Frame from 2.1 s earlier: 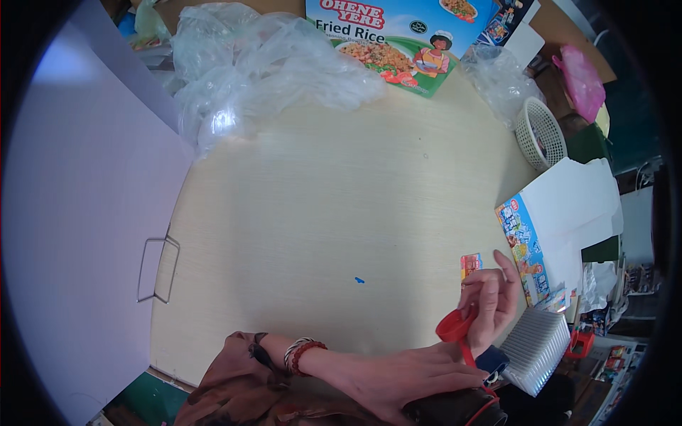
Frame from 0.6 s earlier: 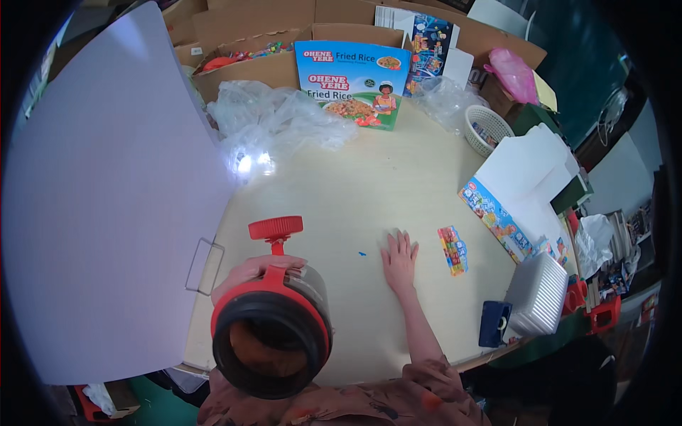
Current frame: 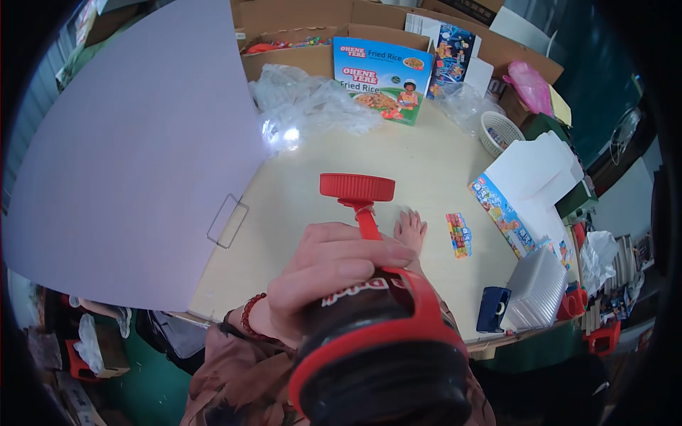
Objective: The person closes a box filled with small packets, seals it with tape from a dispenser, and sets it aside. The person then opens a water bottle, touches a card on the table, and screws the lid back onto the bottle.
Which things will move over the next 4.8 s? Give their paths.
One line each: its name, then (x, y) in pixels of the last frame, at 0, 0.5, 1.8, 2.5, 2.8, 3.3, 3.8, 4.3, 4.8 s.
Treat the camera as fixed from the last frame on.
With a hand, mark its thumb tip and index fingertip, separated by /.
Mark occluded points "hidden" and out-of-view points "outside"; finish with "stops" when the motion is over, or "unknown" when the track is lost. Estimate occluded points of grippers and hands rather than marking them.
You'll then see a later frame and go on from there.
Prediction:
dark water bottle with red tethered lid: (373, 335) (438, 352) outside outside (539, 424) (514, 377) (384, 304) (397, 325) (440, 349)
left hand: (380, 305)/(368, 251) (448, 337)/(454, 298) unknown

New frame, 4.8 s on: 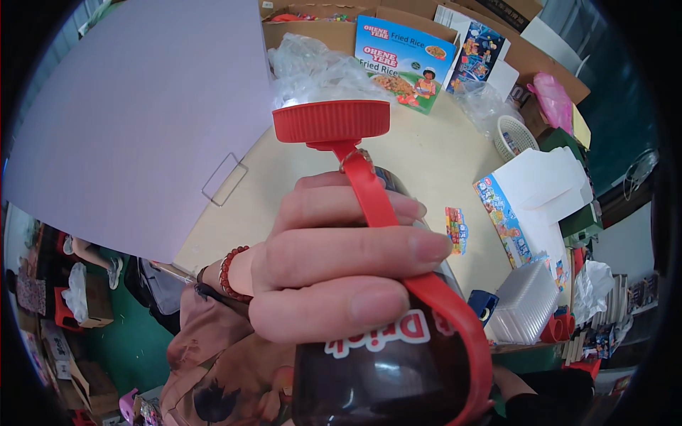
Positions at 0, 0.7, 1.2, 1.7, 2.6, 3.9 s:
dark water bottle with red tethered lid: (378, 319) (372, 396) outside outside outside (215, 202)
left hand: (397, 325)/(406, 288) (483, 340)/(434, 405) unknown

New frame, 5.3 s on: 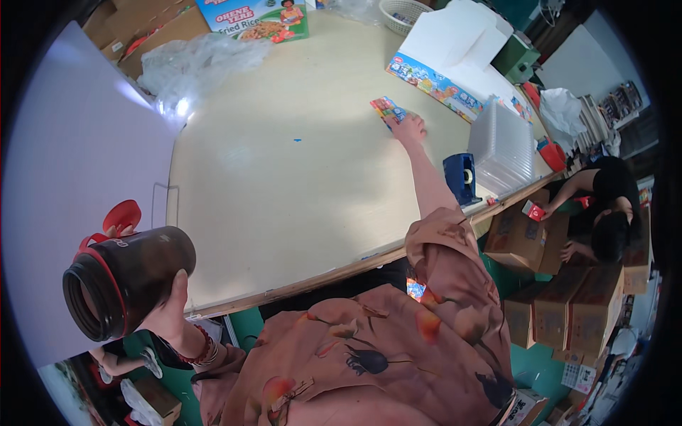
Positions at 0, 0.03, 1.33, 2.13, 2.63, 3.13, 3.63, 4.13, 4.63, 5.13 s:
dark water bottle with red tethered lid: (133, 277) (133, 279) (154, 281) (214, 286) (212, 321) (149, 377) (98, 424) hidden hidden hidden
small colorful printed card: (390, 114) (389, 113) (345, 199) (362, 181) hidden hidden hidden hidden hidden hidden
left hand: (170, 268)/(108, 255) (173, 269)/(110, 255) (210, 273)/(117, 234) (217, 254)/(156, 211) (249, 274)/(155, 240) (192, 334)/(57, 314) unknown
right hand: (386, 121)/(405, 114) (385, 121)/(406, 116) (358, 210)/(355, 196) (359, 202)/(361, 187) (353, 206)/(355, 193) stops

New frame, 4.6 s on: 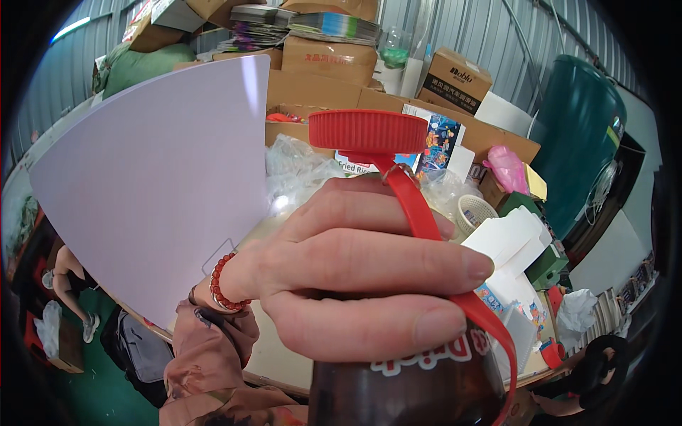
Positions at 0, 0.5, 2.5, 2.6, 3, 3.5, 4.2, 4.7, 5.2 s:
dark water bottle with red tethered lid: (403, 341) (419, 331) (239, 283) (240, 283) (238, 294) stops
left hand: (441, 303)/(456, 300) (431, 347)/(478, 301) (255, 292)/(229, 267) (255, 292)/(229, 267) (254, 301)/(228, 279) (255, 301)/(233, 280) stops
right hand: (366, 353)/(377, 344) (368, 352)/(378, 342) (363, 355)/(372, 346) (364, 355)/(373, 345) (362, 356)/(370, 347) (360, 356)/(366, 345) (378, 361)/(376, 355) (383, 372)/(386, 362) (395, 382)/(397, 374)

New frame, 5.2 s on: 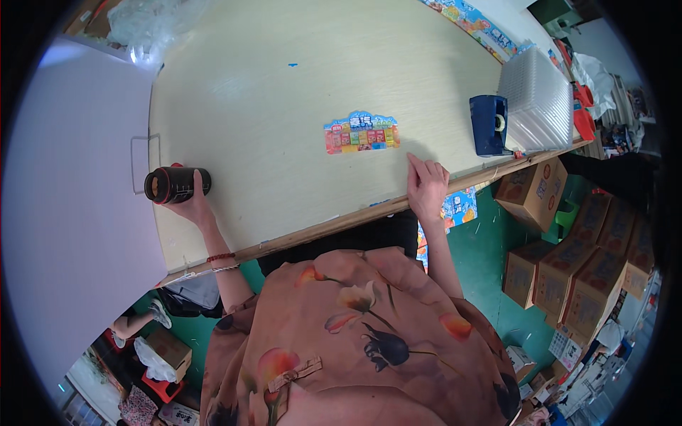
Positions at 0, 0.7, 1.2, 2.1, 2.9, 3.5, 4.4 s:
dark water bottle with red tethered lid: (177, 184) (130, 224) (132, 244) (141, 240) (231, 375) outside hidden
small colorful printed card: (361, 133) (361, 133) (362, 133) (370, 140) (413, 78) (436, 46) hidden
left hand: (198, 171)/(161, 178) (152, 203)/(113, 208) (154, 223)/(114, 230) (171, 218)/(117, 225) (260, 325)/(103, 267) unknown
right hand: (413, 167)/(412, 155) (410, 167)/(408, 152) (390, 145)/(392, 129) (397, 153)/(402, 137) (399, 147)/(405, 135) (444, 67)/(454, 69) (447, 64)/(459, 60)

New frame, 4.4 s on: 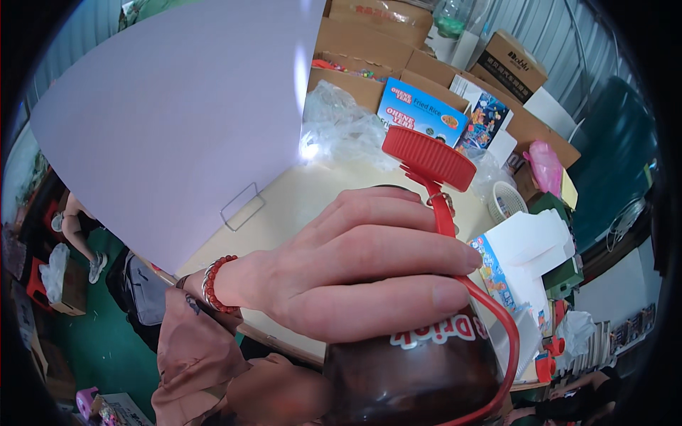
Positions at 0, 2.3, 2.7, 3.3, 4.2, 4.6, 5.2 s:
dark water bottle with red tethered lid: (405, 325) (539, 394) (498, 358) (276, 215) (217, 179) (272, 246) (423, 313)

